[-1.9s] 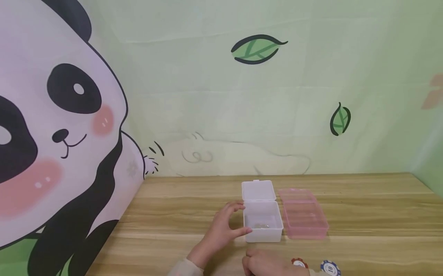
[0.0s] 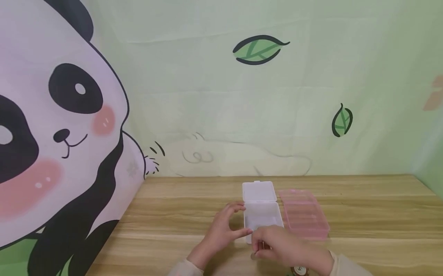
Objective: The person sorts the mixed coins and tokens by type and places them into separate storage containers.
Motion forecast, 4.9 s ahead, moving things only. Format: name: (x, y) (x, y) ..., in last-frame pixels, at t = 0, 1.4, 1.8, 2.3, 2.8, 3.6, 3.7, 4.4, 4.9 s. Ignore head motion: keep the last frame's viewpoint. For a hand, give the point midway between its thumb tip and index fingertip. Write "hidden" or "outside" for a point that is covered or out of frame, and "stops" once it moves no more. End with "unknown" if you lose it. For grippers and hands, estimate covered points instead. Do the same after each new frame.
silver coin: (253, 256) (257, 219) (254, 221) stops
right hand: (249, 245) (254, 212) (252, 212) (251, 216) (252, 216) (252, 215) stops

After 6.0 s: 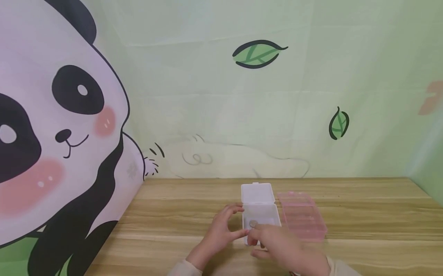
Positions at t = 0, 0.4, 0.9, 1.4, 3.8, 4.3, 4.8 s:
right hand: (246, 240) (245, 255) (243, 271) outside unknown

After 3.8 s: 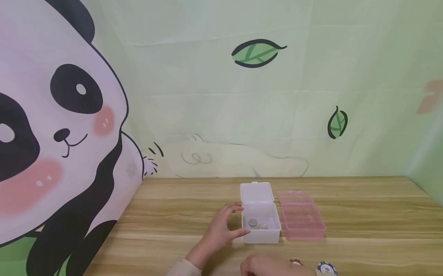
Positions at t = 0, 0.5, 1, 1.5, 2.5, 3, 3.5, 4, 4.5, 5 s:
silver coin: hidden hidden (250, 259) (255, 236) (253, 221) (252, 223) (252, 224) (253, 225) stops

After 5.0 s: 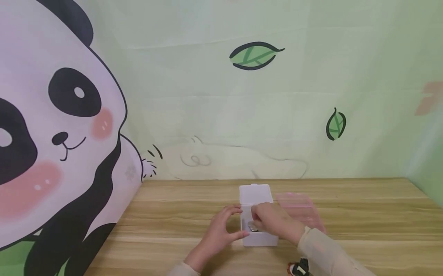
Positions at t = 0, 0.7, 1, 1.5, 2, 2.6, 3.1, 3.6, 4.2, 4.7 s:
left hand: (242, 215) (242, 213) (247, 214) (262, 228) (276, 247) (280, 253) (278, 259) (279, 264) stops
right hand: (250, 215) (256, 210) (263, 208) (276, 207) (289, 208) (301, 211) stops

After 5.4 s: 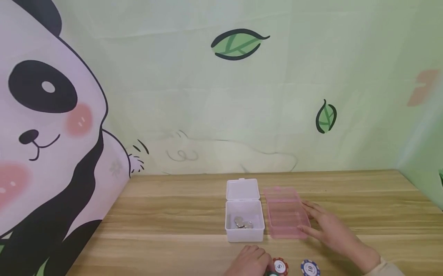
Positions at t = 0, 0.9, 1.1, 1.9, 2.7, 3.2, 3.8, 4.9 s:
green poker chip: (273, 274) (276, 259) (275, 248) (276, 221) stops
left hand: (265, 261) (269, 249) (268, 240) (269, 215) (271, 210) (271, 210) (274, 215) (276, 253)

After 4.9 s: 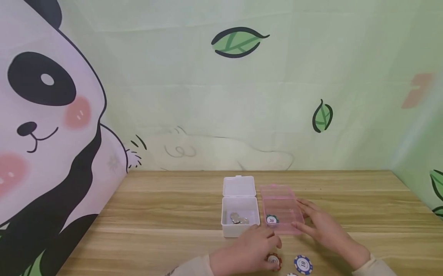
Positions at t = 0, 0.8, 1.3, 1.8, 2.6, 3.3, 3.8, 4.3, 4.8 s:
red poker chip: (274, 262) (274, 262) (274, 262) (274, 262) (276, 259) (276, 244) (270, 226) (270, 216) (275, 211)
left hand: (271, 248) (267, 255) (267, 254) (269, 253) (270, 251) (268, 236) (263, 219) (263, 211) (268, 206)

